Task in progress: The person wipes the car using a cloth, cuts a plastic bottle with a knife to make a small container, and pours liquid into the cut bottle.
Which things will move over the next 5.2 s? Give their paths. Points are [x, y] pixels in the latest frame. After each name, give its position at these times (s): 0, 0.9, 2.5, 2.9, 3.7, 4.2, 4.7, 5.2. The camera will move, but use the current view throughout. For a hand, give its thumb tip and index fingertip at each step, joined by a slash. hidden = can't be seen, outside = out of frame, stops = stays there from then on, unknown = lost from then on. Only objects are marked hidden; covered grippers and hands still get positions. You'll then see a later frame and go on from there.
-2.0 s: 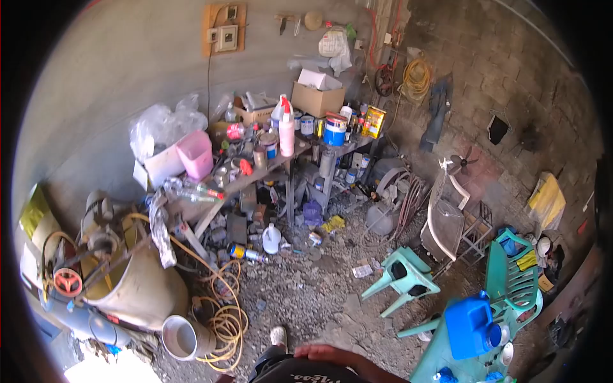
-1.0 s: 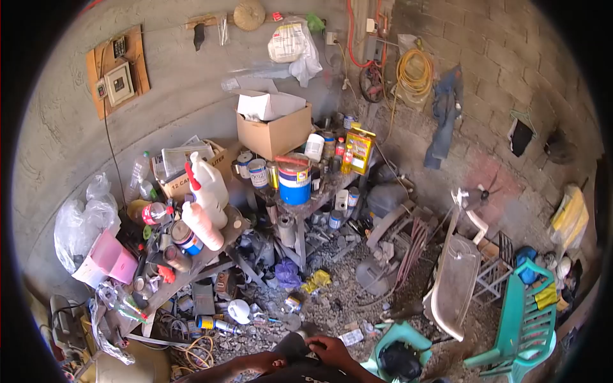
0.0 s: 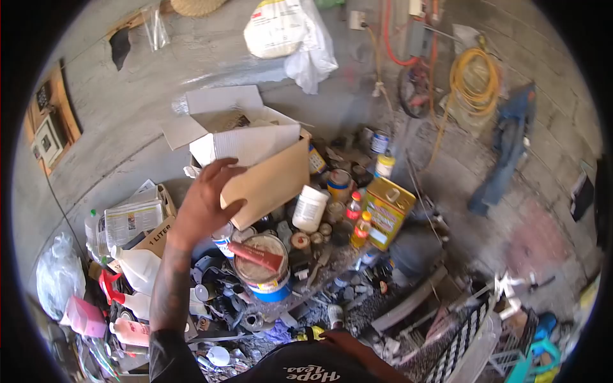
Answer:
white cardboard box: [239, 132] [217, 89] [247, 128] [226, 137] [226, 137] hidden hidden hidden
white cloth: hidden [271, 108] [338, 84] [243, 163] hidden hidden hidden hidden
left hand: [241, 202]/[244, 169] [221, 116]/[212, 103] [277, 125]/[264, 107] [210, 180]/[213, 185] outside unknown
right hand: [321, 345]/[320, 336] [345, 250]/[337, 250] [344, 70]/[328, 68] [247, 130]/[240, 130] outside unknown

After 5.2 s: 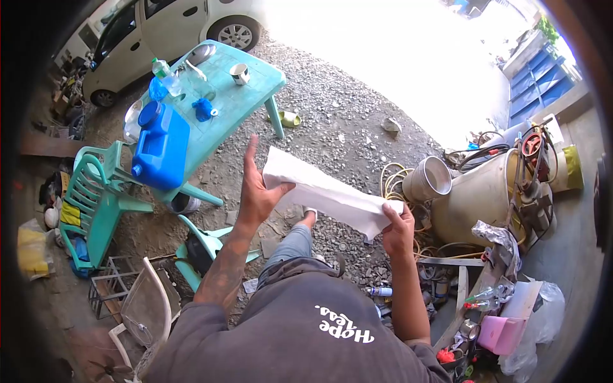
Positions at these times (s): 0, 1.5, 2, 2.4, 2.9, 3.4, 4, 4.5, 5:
white cloth: [330, 194] outside outside outside outside outside [158, 12] [137, 28] [106, 60]
left hand: [294, 183]/[267, 142] [332, 2]/[332, 1] outside outside outside [189, 1]/[191, 1] [150, 18]/[150, 20] [130, 28]/[127, 32] [102, 62]/[99, 66]
right hand: [390, 204]/[390, 200] outside outside outside outside outside [156, 7]/[156, 8] [137, 27]/[133, 33] [109, 53]/[109, 54]

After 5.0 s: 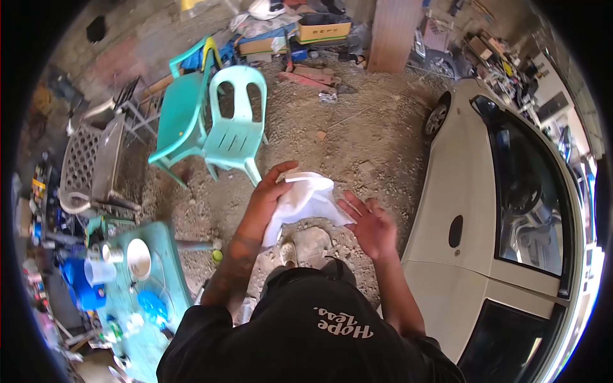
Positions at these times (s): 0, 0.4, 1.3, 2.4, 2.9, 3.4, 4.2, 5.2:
white cloth: [305, 201] [376, 119] [416, 49] [472, 33] [479, 34] [476, 40] [473, 62] [480, 80]
left hand: [293, 185]/[299, 163] [380, 120]/[366, 96] [405, 42]/[405, 41] [467, 25]/[471, 23] [472, 29]/[474, 28] [473, 39]/[476, 41] [477, 58]/[481, 70] [488, 79]/[486, 87]
right hand: [368, 207]/[368, 206] [365, 135]/[367, 130] [437, 55]/[437, 56] [484, 42]/[488, 42] [483, 40]/[486, 41] [474, 38]/[475, 41] [472, 62]/[475, 71] [479, 77]/[480, 89]

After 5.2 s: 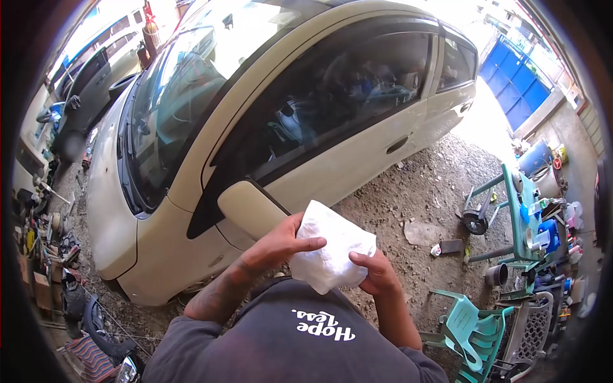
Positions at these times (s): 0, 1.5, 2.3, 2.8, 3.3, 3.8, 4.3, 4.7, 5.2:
white cloth: [330, 249] [264, 261] [141, 204] [118, 233] [106, 216] [113, 195] [126, 185] [132, 187] [132, 176]
left hand: [327, 234]/[331, 223] [237, 260]/[249, 235] [131, 214]/[130, 187] [113, 234]/[109, 227] [123, 224]/[112, 199] [109, 186]/[114, 181] [128, 178]/[120, 168] [137, 182]/[133, 184] [138, 182]/[133, 172]
right hand: [357, 252]/[340, 233] [311, 248]/[293, 212] [157, 205]/[173, 179] [141, 224]/[147, 221] [112, 239]/[120, 226] [135, 253]/[140, 234] [163, 252]/[165, 239] [169, 256]/[171, 245] [171, 265]/[175, 255]

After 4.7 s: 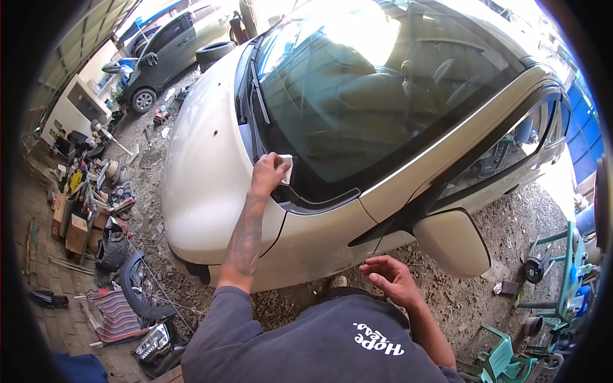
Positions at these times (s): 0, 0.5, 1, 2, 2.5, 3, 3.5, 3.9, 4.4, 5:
white cloth: [284, 169] [285, 155] [525, 300] hidden hidden hidden hidden hidden hidden hidden
left hand: [288, 163]/[278, 163] [287, 163]/[279, 148] [466, 363]/[520, 318] [529, 294]/[525, 289] [569, 251]/[566, 249] [521, 216]/[517, 216] [546, 191]/[544, 192] [559, 179]/[557, 180] [560, 177]/[558, 177] [587, 203]/[586, 204]
right hand: [371, 276]/[369, 262] [372, 287]/[366, 273] [448, 325]/[443, 313] [523, 324]/[521, 322] [487, 339]/[482, 345] [562, 241]/[560, 242] [566, 208]/[564, 209] [570, 204]/[568, 205] [584, 202]/[583, 203] [573, 222]/[572, 222]

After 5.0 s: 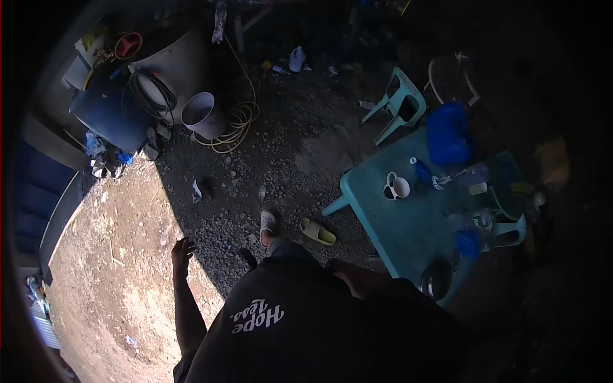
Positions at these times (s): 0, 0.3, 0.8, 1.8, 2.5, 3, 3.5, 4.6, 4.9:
left hand: [187, 241]/[190, 239] [205, 260]/[208, 265] [176, 153]/[178, 157] [210, 90]/[210, 94] [281, 25]/[278, 29] [296, 7]/[295, 11] [308, 15]/[305, 17] [303, 33]/[298, 37] [310, 36]/[308, 40]
right hand: [325, 273]/[328, 274] [291, 187]/[292, 192] [263, 142]/[264, 143] [278, 80]/[278, 85] [300, 61]/[301, 64] [316, 47]/[316, 51] [336, 50]/[336, 53] [362, 59]/[362, 61] [363, 59]/[363, 61]

